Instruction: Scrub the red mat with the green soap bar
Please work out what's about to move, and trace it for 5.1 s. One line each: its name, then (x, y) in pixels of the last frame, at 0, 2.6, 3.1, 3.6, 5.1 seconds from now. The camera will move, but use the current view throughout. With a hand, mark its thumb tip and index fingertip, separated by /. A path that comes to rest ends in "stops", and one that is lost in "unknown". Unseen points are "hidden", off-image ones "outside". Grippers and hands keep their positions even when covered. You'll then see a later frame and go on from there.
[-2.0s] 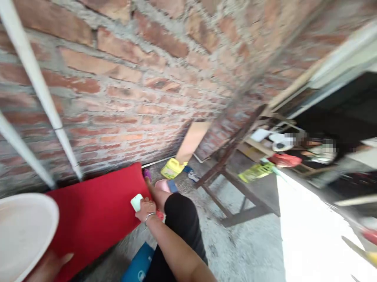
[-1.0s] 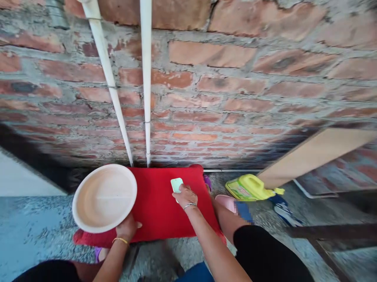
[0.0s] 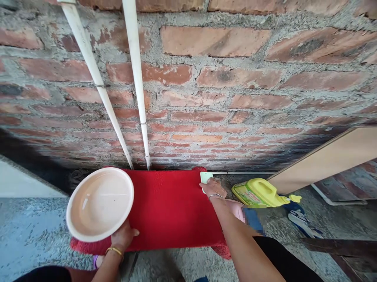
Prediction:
light green soap bar: (207, 179) (178, 189) (165, 200) (160, 201) (165, 217)
left hand: (134, 232)/(128, 223) (134, 233)/(126, 221) (132, 235)/(125, 219) (120, 240)/(114, 230) (117, 246)/(113, 231)
right hand: (196, 183)/(202, 183) (174, 198)/(179, 193) (159, 206)/(165, 202) (159, 208)/(164, 203) (160, 231)/(166, 224)

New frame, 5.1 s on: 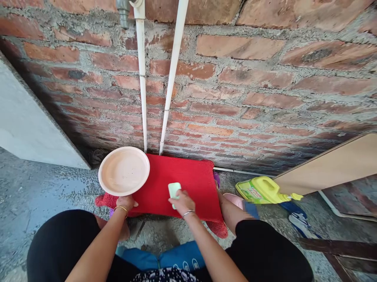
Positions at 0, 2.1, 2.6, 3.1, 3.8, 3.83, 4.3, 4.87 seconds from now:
light green soap bar: (175, 190) (177, 180) (197, 190) (197, 191) (200, 190) (200, 189) (154, 171) (209, 180)
right hand: (171, 199)/(175, 196) (172, 187)/(177, 183) (194, 198)/(198, 197) (194, 198)/(198, 195) (194, 193)/(200, 194) (192, 191)/(197, 192) (150, 181)/(153, 174) (202, 185)/(207, 182)

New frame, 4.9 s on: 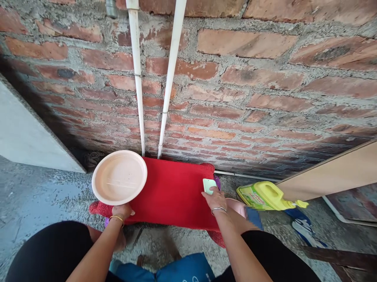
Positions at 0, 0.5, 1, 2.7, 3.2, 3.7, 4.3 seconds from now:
light green soap bar: (209, 186) (153, 173) (216, 187) (190, 202) (149, 211) (193, 214) (210, 218)
right hand: (202, 192)/(208, 189) (152, 182)/(154, 177) (208, 191)/(212, 189) (185, 212)/(188, 208) (150, 226)/(152, 218) (188, 227)/(192, 225) (207, 230)/(209, 223)

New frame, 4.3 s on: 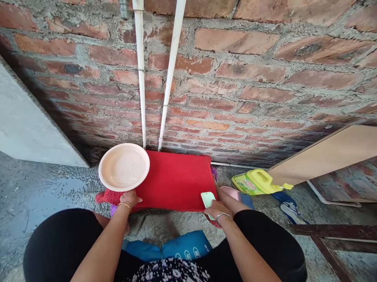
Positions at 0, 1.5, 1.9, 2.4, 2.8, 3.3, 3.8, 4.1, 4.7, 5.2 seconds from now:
light green soap bar: (208, 201) (163, 170) (167, 166) (159, 162) (189, 163) (163, 155) (157, 157) (154, 158) (213, 168) (162, 166)
left hand: (140, 200)/(135, 193) (147, 203)/(140, 193) stops
right hand: (206, 211)/(207, 205) (160, 178)/(164, 173) (165, 174)/(167, 169) (159, 170)/(160, 164) (182, 168)/(186, 164) (164, 162)/(164, 157) unknown

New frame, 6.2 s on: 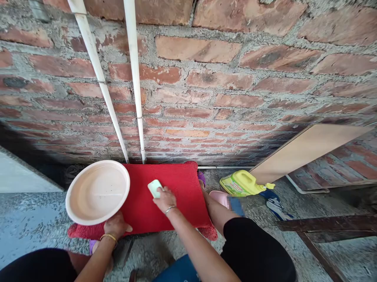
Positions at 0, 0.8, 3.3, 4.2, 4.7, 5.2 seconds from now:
light green soap bar: (156, 189) (137, 201) (130, 211) (135, 182) (175, 179) (131, 167)
left hand: (128, 230)/(122, 219) (128, 231)/(122, 218) (118, 221)/(117, 218) (135, 212)/(132, 201) (141, 200)/(139, 188) (143, 200)/(139, 187)
right hand: (155, 200)/(156, 192) (139, 215)/(140, 205) (131, 229)/(133, 213) (132, 192)/(136, 186) (170, 184)/(174, 182) (132, 175)/(132, 172)

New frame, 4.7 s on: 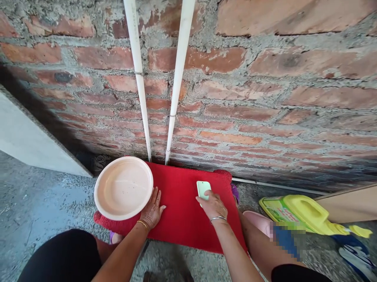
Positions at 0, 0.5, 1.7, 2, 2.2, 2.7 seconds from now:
light green soap bar: (204, 190) (154, 168) (194, 175) (169, 174) (193, 175) (211, 184)
right hand: (197, 195)/(202, 194) (155, 177)/(155, 173) (191, 183)/(195, 179) (170, 182)/(172, 176) (193, 184)/(195, 178) (206, 190)/(210, 186)

